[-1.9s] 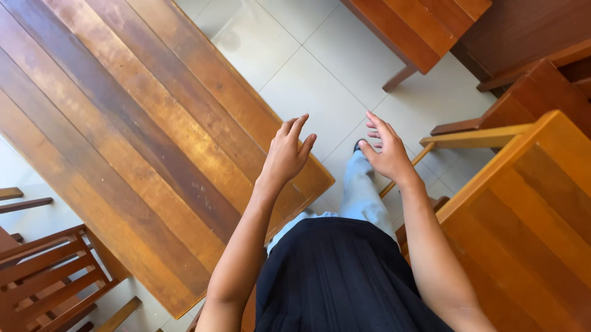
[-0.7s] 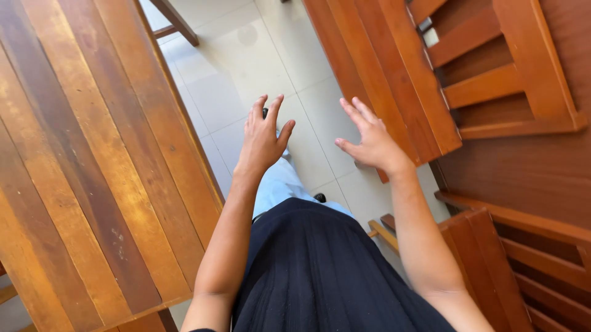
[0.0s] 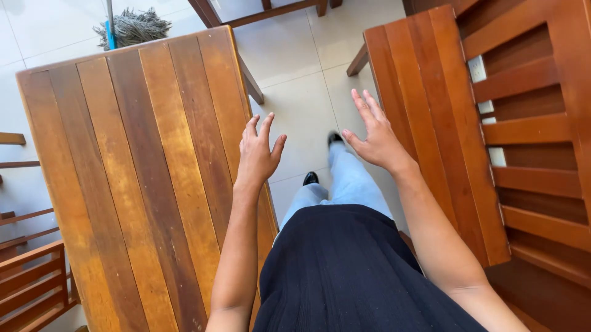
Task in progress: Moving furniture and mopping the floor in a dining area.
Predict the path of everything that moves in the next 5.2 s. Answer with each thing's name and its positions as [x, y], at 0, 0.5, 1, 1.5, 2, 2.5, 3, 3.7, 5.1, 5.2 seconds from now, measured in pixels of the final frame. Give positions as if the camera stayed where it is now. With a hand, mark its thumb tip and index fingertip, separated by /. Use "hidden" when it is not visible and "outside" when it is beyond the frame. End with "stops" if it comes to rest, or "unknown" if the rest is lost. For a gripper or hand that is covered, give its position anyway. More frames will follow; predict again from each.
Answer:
grey string mop with metal handle and blue grip: [115, 31] [115, 31] [115, 31] [115, 31] outside outside outside outside outside outside
left hand: [284, 136]/[271, 113] outside outside outside outside outside outside outside outside outside
right hand: [343, 135]/[354, 91] outside outside outside outside outside outside outside outside outside

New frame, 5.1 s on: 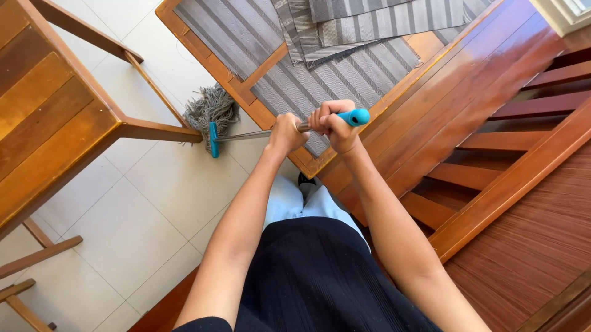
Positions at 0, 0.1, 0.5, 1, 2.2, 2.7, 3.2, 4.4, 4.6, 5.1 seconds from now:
grey string mop with metal handle and blue grip: [215, 136] [218, 137] [203, 156] [159, 205] [88, 232] [82, 198] [40, 245] outside outside [34, 229]
left hand: [304, 129]/[297, 134] [303, 129]/[295, 135] [289, 132]/[282, 140] [227, 161]/[226, 166] [134, 167]/[134, 170] [150, 120]/[154, 130] [123, 184]/[123, 184] [61, 294]/[58, 298] [57, 264]/[60, 262] [129, 160]/[121, 152]
right hand: [325, 120]/[331, 128] [322, 116]/[328, 125] [293, 118]/[301, 125] [212, 155]/[219, 156] [64, 172]/[68, 177] [77, 72]/[94, 93] [55, 155]/[74, 169] outside outside [79, 131]/[95, 149]

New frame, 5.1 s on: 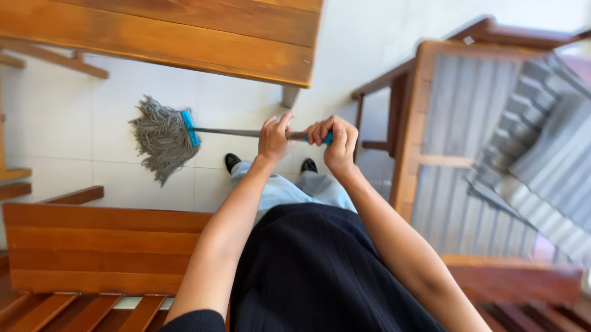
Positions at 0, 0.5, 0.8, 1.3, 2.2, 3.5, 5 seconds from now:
grey string mop with metal handle and blue grip: [190, 129] [238, 118] [195, 111] [63, 105] [72, 115] [134, 87] [226, 137]
left hand: [288, 127]/[292, 117] [329, 131]/[331, 128] [289, 121]/[287, 117] [166, 121]/[168, 119] [194, 138]/[190, 142] [249, 135]/[242, 136] [307, 205]/[304, 203]
right hand: [338, 121]/[324, 138] [393, 120]/[375, 132] [327, 104]/[315, 117] [159, 106]/[155, 117] [194, 147]/[187, 150] [266, 144]/[260, 146] [339, 249]/[332, 246]

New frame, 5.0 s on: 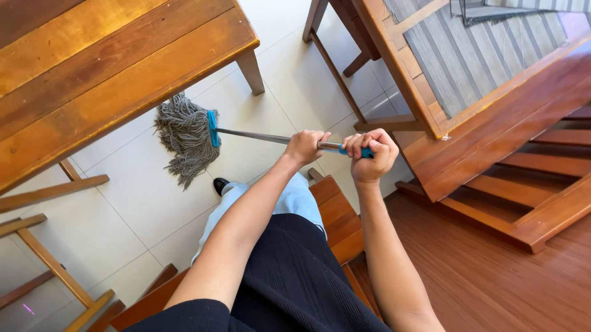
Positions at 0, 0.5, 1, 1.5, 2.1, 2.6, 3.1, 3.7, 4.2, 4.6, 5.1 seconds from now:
grey string mop with metal handle and blue grip: [213, 129] [107, 138] [67, 158] [110, 154] [250, 149] [180, 131] [128, 161] [89, 233] [56, 278] [39, 309] outside
left hand: [326, 141]/[322, 142] [218, 134]/[215, 141] [144, 162]/[139, 167] [237, 166]/[233, 169] [333, 183]/[323, 182] [261, 173]/[257, 172] [211, 221]/[205, 216] [136, 290]/[140, 289] [84, 315]/[86, 308] outside outside
right hand: [374, 141]/[366, 144] [226, 143]/[224, 149] [138, 175]/[133, 179] [253, 176]/[247, 175] [373, 204]/[366, 203] [286, 191]/[281, 191] [218, 259]/[213, 255] outside outside outside outside

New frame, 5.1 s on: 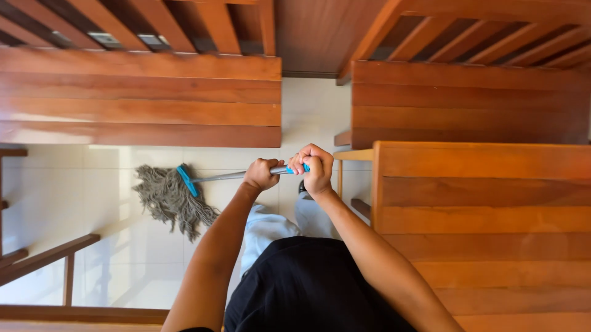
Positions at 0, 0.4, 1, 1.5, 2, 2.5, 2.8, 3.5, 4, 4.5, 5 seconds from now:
grey string mop with metal handle and blue grip: [188, 181] [230, 163] [113, 176] [54, 207] [195, 196] [238, 192] [168, 194] [94, 222] [184, 228] [213, 227] [104, 240]
left hand: [278, 168]/[280, 166] [317, 164]/[319, 161] [223, 180]/[219, 176] [173, 205]/[168, 197] [309, 188]/[299, 188] [351, 190]/[344, 194] [272, 190]/[272, 187] [194, 205]/[187, 206] [287, 197]/[276, 200] [321, 196]/[315, 196] [214, 221]/[205, 212]
right hand: [307, 158]/[303, 163] [359, 155]/[355, 159] [236, 176]/[232, 177] [162, 210]/[156, 216] [337, 189]/[334, 189] [394, 199]/[392, 197] [295, 194]/[291, 194] [183, 218]/[180, 222] [313, 194]/[313, 204] [357, 190]/[353, 198] [223, 214]/[223, 223]

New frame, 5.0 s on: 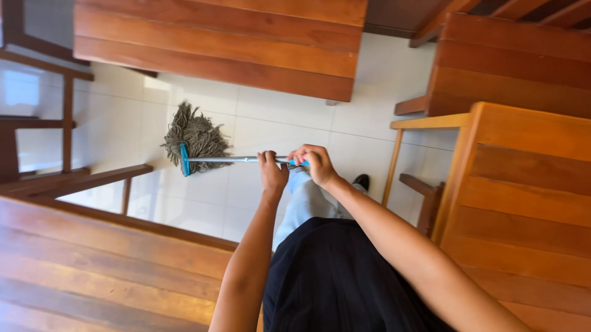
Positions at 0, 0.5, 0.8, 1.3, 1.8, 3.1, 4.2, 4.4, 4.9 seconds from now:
grey string mop with metal handle and blue grip: [187, 159] [178, 152] [255, 131] [344, 112] [242, 109] [117, 65] [9, 76] outside outside
left hand: [282, 164]/[275, 153] [276, 153]/[280, 143] [361, 126]/[353, 125] [449, 122]/[442, 126] [337, 100]/[334, 103] [224, 48]/[217, 69] [117, 47]/[120, 54] [81, 64]/[81, 63] [73, 60]/[66, 66]
right hand: [306, 153]/[304, 162] [305, 138]/[302, 147] [407, 122]/[401, 129] [543, 107]/[535, 111] [384, 82]/[379, 88] [210, 23]/[215, 36] outside/[48, 5] outside outside

